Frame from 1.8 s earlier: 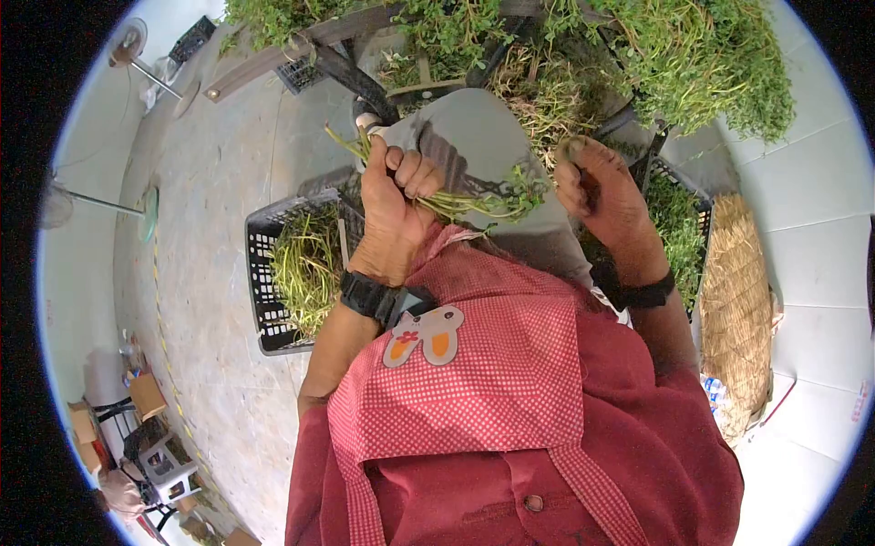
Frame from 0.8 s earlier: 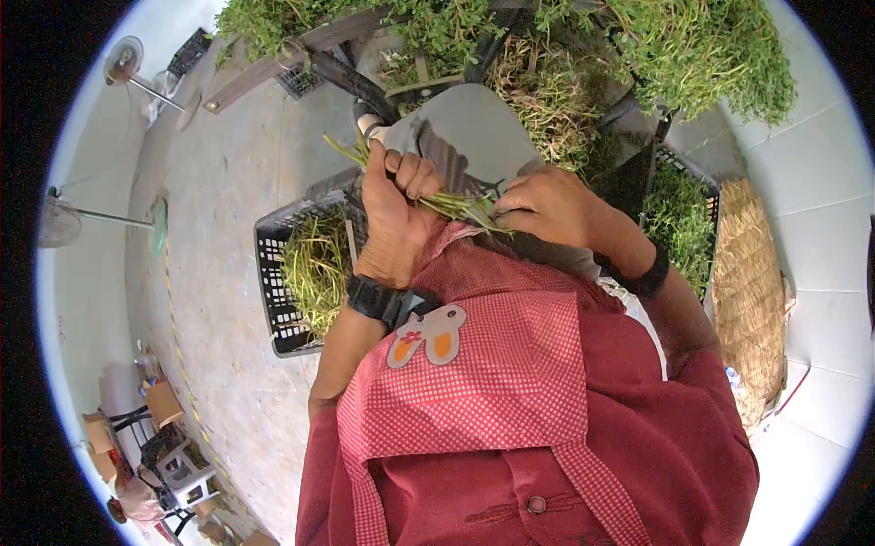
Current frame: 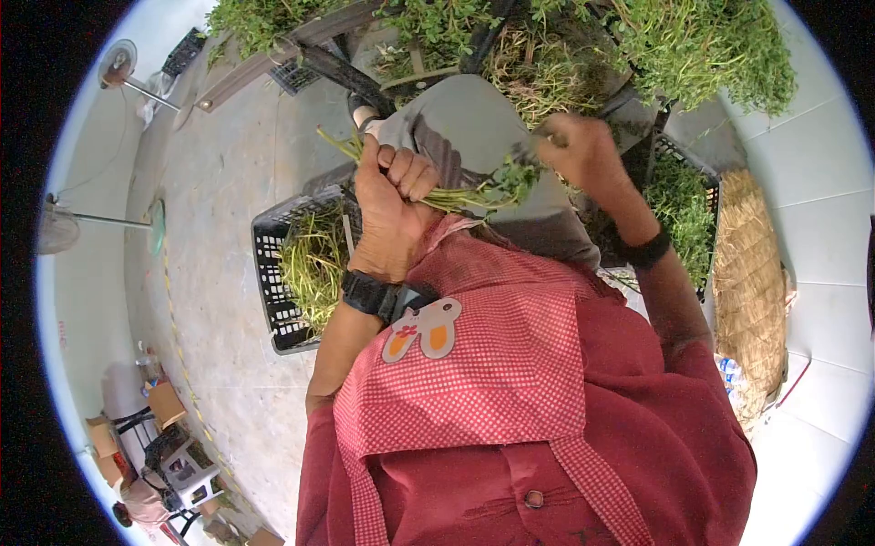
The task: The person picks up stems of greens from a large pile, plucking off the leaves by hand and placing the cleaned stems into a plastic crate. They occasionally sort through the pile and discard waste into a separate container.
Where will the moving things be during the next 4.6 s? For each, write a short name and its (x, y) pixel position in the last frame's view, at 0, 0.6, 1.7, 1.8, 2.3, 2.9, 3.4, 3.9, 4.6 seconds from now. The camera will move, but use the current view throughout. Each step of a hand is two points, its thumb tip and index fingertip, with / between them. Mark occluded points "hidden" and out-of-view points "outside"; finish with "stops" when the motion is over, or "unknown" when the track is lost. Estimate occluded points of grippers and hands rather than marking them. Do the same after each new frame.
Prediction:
bunch of green stems: (427, 195) (428, 194) (432, 197) (432, 195) (415, 191) (338, 210) (312, 240) (313, 239) (365, 214)
left hand: (369, 134)/(386, 164) (370, 136)/(384, 163) (371, 133)/(382, 166) (371, 133)/(383, 166) (347, 120)/(368, 175) (272, 155)/(293, 177) (244, 184)/(266, 221) (263, 180)/(289, 191) (317, 151)/(378, 146)
right hand: (539, 150)/(544, 140) (523, 214)/(517, 196) (521, 202)/(512, 178) (513, 221)/(507, 198) (518, 191)/(524, 182) (511, 172)/(504, 160) (531, 166)/(531, 152) (556, 143)/(556, 138) (390, 216)/(396, 195)

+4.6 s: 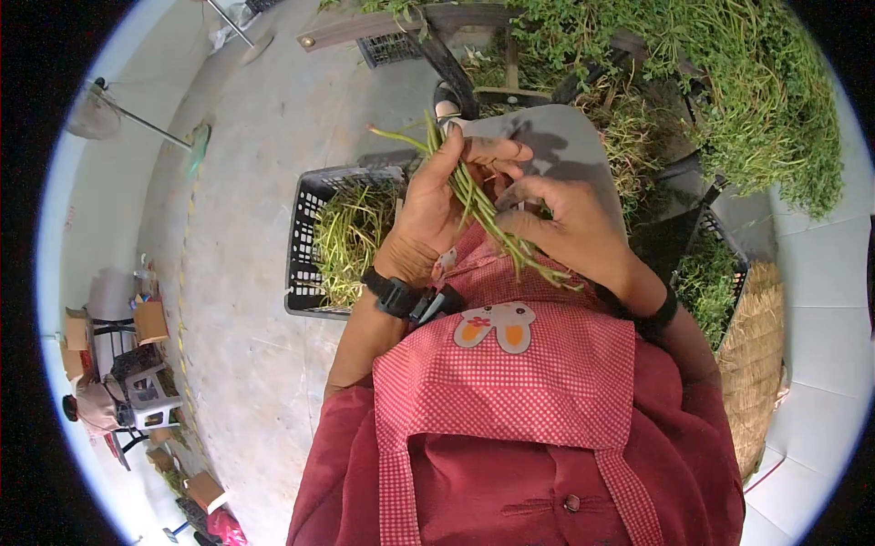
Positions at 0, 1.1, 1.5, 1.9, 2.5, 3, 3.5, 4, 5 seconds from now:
bunch of green stems: (476, 205) (471, 198) (483, 185) (490, 187) (518, 173) (504, 169) (510, 167) (504, 163) (542, 175)
small handful of plucked leaves: hidden (593, 250) (577, 256) (563, 245) (584, 234) (610, 250) (582, 250) (598, 275) hidden
left hand: (448, 128)/(509, 147) (418, 123)/(474, 137) (440, 131)/(478, 137) (447, 151)/(489, 149) (493, 145)/(540, 165) (470, 144)/(513, 156) (481, 137)/(525, 153) (481, 147)/(514, 157) (519, 144)/(565, 158)
right hand: (503, 215)/(506, 197) (593, 210)/(584, 206) (567, 229)/(556, 217) (543, 213)/(533, 198) (572, 185)/(561, 187) (605, 212)/(592, 225) (572, 208)/(559, 209) (589, 251)/(579, 246) (746, 185)/(738, 173)

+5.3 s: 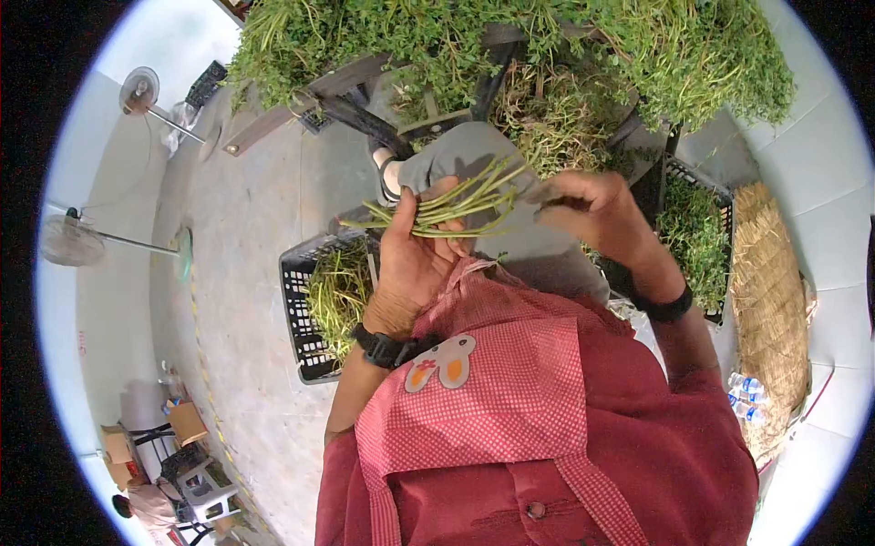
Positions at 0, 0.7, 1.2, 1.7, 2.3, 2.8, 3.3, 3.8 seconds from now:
left hand: (403, 191)/(454, 182) (394, 195)/(439, 190) (400, 190)/(446, 187) (392, 192)/(441, 180) (392, 187)/(443, 167) (400, 191)/(454, 170) (413, 191)/(459, 180) (423, 192)/(454, 181)
right hand: (546, 216)/(537, 197) (624, 174)/(612, 198) (505, 209)/(500, 189) (694, 144)/(639, 139) (464, 232)/(469, 209) (464, 224)/(466, 201) (451, 233)/(447, 215) (448, 234)/(445, 222)

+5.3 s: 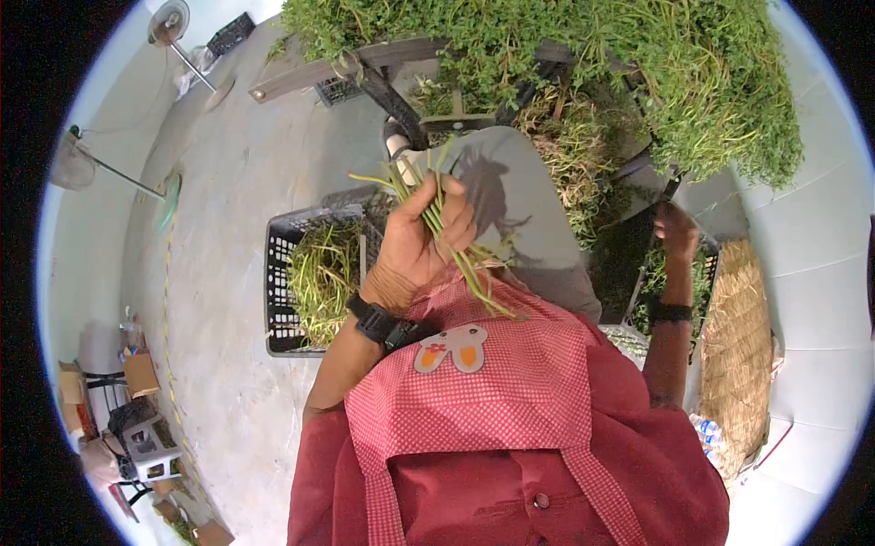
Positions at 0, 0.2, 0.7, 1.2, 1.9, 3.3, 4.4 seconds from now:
bunch of green stems: (440, 227) (428, 228) (254, 229) hidden hidden hidden hidden
left hand: (429, 180)/(460, 184) (402, 174)/(433, 174) (250, 198)/(265, 197) (378, 176)/(380, 164) (471, 142)/(471, 155) (109, 468)/(104, 473) unknown
right hand: (669, 214)/(669, 205) (599, 210)/(592, 210) (573, 211)/(569, 205) (557, 155)/(545, 164) (617, 199)/(597, 200) (568, 193)/(570, 172) (569, 197)/(571, 184)

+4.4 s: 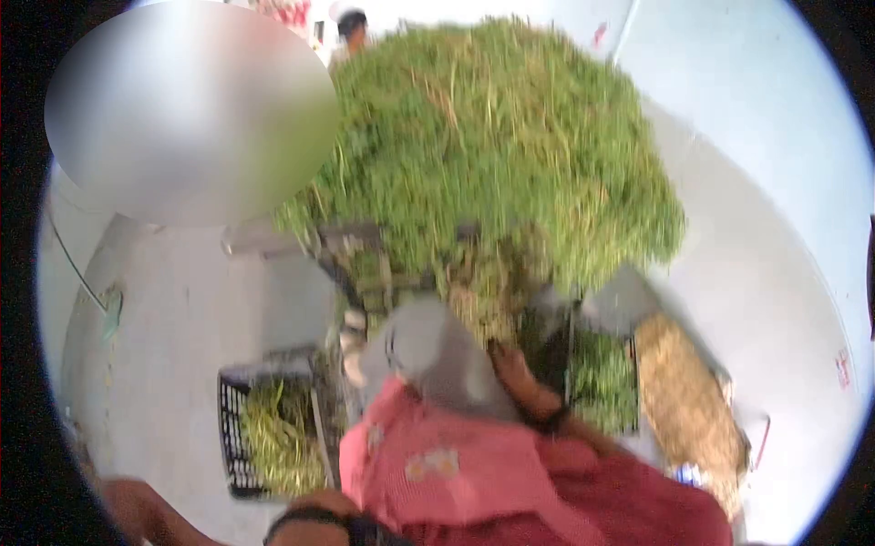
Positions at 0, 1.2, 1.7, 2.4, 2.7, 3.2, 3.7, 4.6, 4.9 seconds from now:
bunch of reddish-brown leafy stems: (448, 109) (448, 109) (448, 109) (460, 149) (453, 166) (445, 141) (492, 131) (415, 339) (415, 355)

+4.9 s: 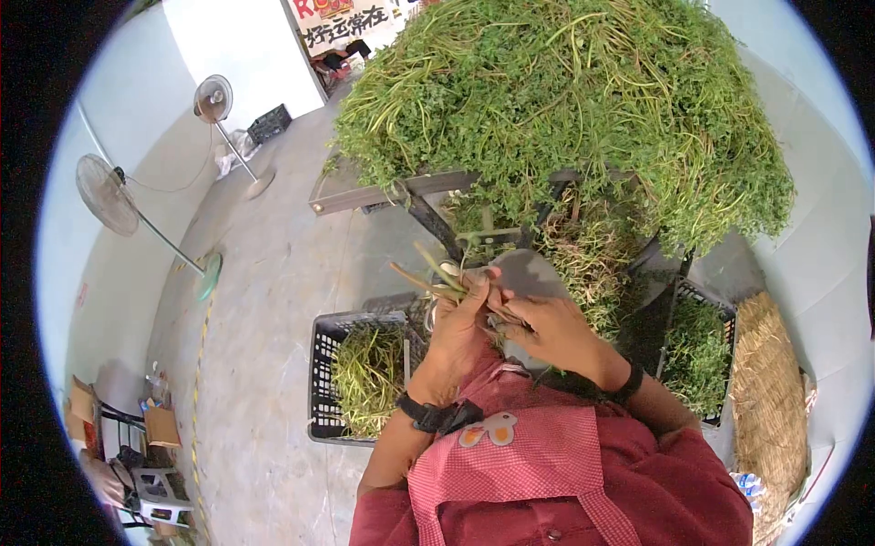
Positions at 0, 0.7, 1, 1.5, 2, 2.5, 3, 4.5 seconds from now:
bunch of reddish-brown leafy stems: (492, 311) (514, 331) (521, 334) (521, 338) (498, 317) (496, 306) (512, 323) (508, 321)
left hand: (483, 280)/(495, 273) (492, 286)/(513, 307) (498, 288)/(514, 325) (490, 284)/(513, 326) (432, 278)/(467, 271) (440, 278)/(479, 271) (496, 291)/(514, 292) (463, 276)/(486, 270)
right hand: (506, 331)/(506, 307) (527, 286)/(509, 268) (537, 248)/(531, 234) (507, 251)/(504, 241) (588, 289)/(576, 271) (522, 322)/(526, 308) (557, 304)/(555, 298) (606, 276)/(595, 270)

